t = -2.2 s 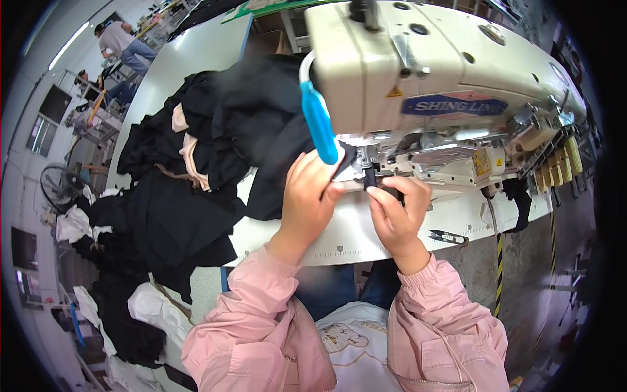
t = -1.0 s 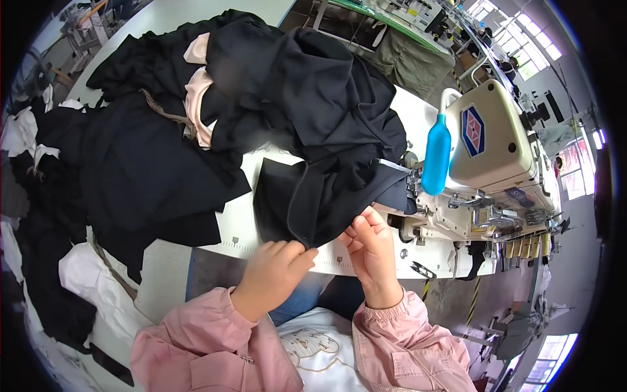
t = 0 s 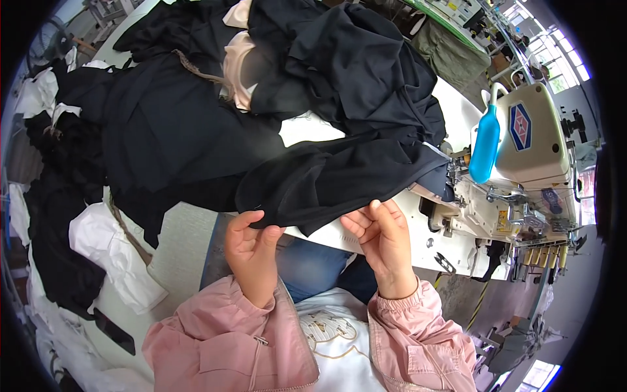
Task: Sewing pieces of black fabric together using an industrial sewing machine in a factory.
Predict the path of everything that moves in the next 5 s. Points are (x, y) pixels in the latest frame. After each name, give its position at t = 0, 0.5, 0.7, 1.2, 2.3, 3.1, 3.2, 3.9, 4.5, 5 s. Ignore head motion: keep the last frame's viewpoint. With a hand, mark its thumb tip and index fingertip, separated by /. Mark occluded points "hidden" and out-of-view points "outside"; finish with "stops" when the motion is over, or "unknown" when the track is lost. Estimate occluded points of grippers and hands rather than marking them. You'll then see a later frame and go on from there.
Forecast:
black fabric piece: (333, 178) (332, 178) (337, 175) (344, 180) (393, 42) (432, 74) stops
black fabric piece: (176, 132) (176, 132) (176, 132) (176, 132) (176, 132) (250, 194) (267, 223) (344, 281) (362, 306) (384, 318)
left hand: (275, 225)/(256, 210) (281, 223)/(247, 190) (289, 223)/(240, 182) (309, 236)/(241, 188) outside (330, 236)/(323, 236) (344, 235)/(338, 228) (317, 287)/(334, 280) (357, 318)/(377, 300) (377, 374)/(365, 327)
right hand: (371, 203)/(358, 193) (380, 201)/(366, 194) (382, 199)/(368, 190) (380, 199)/(373, 195) (368, 213)/(358, 211) (344, 226)/(334, 208) (335, 228)/(324, 222) (377, 288)/(377, 272) (411, 307)/(418, 303) (448, 310)/(441, 305)

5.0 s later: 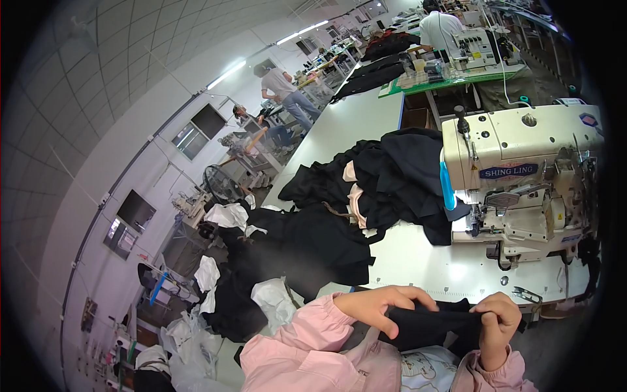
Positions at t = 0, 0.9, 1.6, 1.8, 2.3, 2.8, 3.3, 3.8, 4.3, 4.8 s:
black fabric piece: (431, 325) (416, 307) (414, 313) (419, 312) (414, 289) (410, 279) (435, 282) (440, 285) (448, 285) (449, 289)
left hand: (395, 339)/(409, 324) (422, 294)/(432, 276) (414, 307)/(419, 298) (409, 301)/(415, 290) (408, 271)/(410, 261) (397, 262)/(415, 216) (434, 255)/(438, 235) (452, 254)/(447, 237) (463, 255)/(454, 258) (457, 260)/(454, 265)
right hand: (482, 311)/(478, 310) (432, 305)/(431, 298) (414, 317)/(424, 299) (416, 313)/(421, 290) (424, 327)/(429, 306) (421, 285)/(422, 279) (440, 264)/(434, 264) (448, 265)/(452, 267) (457, 267)/(464, 256) (457, 267)/(466, 262)

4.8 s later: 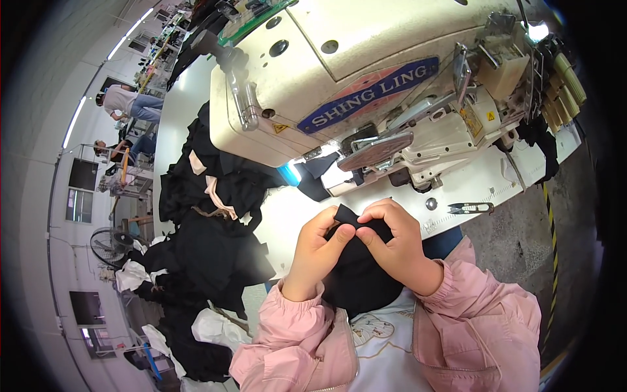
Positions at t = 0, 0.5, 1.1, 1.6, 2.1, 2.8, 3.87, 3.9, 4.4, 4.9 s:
black fabric piece: (358, 269) (357, 272) (359, 269) (362, 261) (367, 259) stops
left hand: (352, 224)/(352, 227) (357, 226)/(353, 222) (354, 213)/(351, 199) (358, 188)/(352, 180) (374, 208)/(357, 179) (385, 210)/(356, 170) stops
right hand: (356, 232)/(366, 220) (361, 229)/(366, 222) (361, 219)/(362, 221) (364, 194)/(368, 208) (365, 182)/(359, 192) (366, 178)/(360, 188) (364, 186)/(363, 196) stops

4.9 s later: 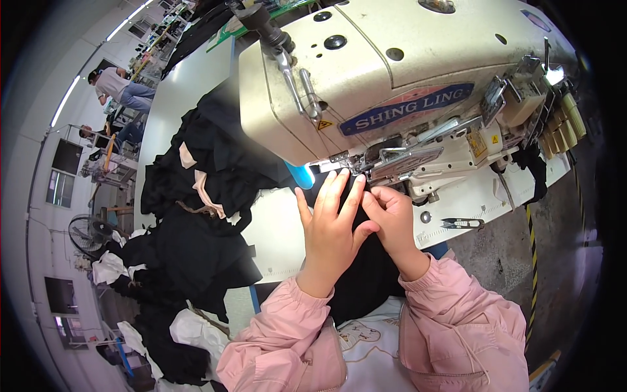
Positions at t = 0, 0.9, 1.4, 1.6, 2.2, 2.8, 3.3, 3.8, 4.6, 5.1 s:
black fabric piece: (364, 269) (364, 267) (361, 265) (361, 266) (359, 264) (340, 243) (358, 255) (361, 254) (352, 240) (335, 239)
left hand: (382, 223)/(358, 179) (382, 233)/(362, 188) (380, 227)/(360, 182) (378, 232)/(361, 186) (377, 226)/(360, 180) (298, 207)/(308, 200) (371, 227)/(359, 189) (374, 226)/(362, 185) (334, 225)/(312, 198) (298, 202)/(281, 179)
right hand: (363, 192)/(360, 203) (364, 200)/(359, 204) (366, 197)/(361, 201) (365, 198)/(360, 200) (365, 193)/(361, 200) (363, 205)/(362, 204) (367, 208)/(366, 211) (367, 201)/(366, 206) (366, 201)/(362, 206) (365, 211)/(364, 207)

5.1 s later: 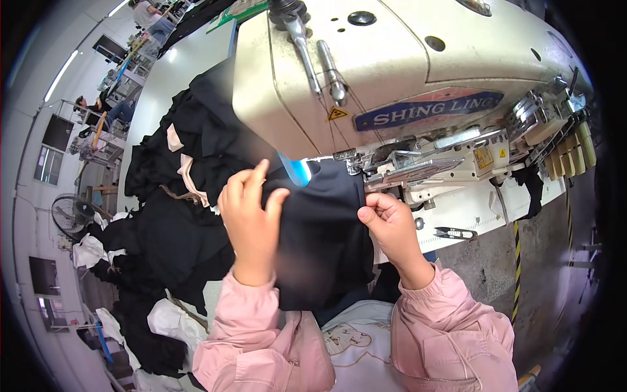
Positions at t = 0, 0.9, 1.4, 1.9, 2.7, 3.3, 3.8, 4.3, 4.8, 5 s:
black fabric piece: (323, 240) (343, 256) (341, 255) (340, 241) (345, 256) (343, 254) (338, 241) (333, 232) (305, 225) (289, 213)
left hand: (286, 197)/(270, 171) (360, 235)/(360, 190) (358, 234)/(358, 186) (321, 232)/(301, 193) (363, 236)/(358, 194) (361, 237)/(362, 194) (341, 226)/(320, 180) (302, 237)/(292, 213) (256, 188)/(253, 170) (358, 226)/(354, 193)

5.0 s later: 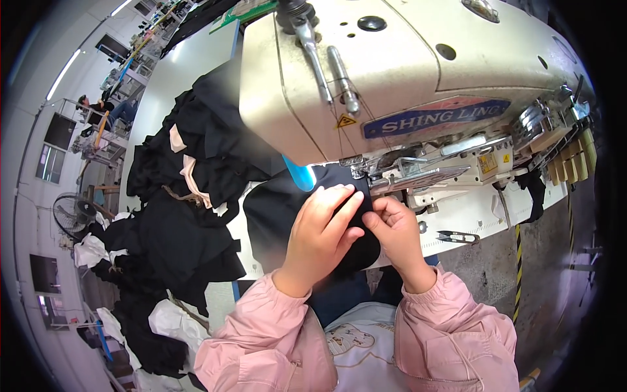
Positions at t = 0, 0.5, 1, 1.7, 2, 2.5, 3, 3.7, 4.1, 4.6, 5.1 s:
black fabric piece: (294, 216) (294, 217) (296, 217) (300, 220) (315, 223) (304, 224) (290, 216) (288, 215) (287, 214) (312, 222) (304, 230)
left hand: (362, 229)/(358, 196) (367, 236)/(360, 196) (366, 236)/(362, 191) (364, 239)/(362, 191) (346, 235)/(333, 190) (248, 216)/(237, 191) (365, 241)/(363, 197) (365, 239)/(363, 193) (365, 238)/(363, 190) (304, 227)/(270, 199) (224, 234)/(229, 236)
right hand: (363, 213)/(364, 211) (361, 218)/(361, 223) (361, 212)/(360, 216) (368, 211)/(361, 205) (366, 210)/(364, 218) (359, 221)/(362, 220) (363, 222)/(370, 235) (365, 212)/(361, 218) (365, 207)/(361, 216) (365, 222)/(353, 207) (361, 258)/(341, 233)

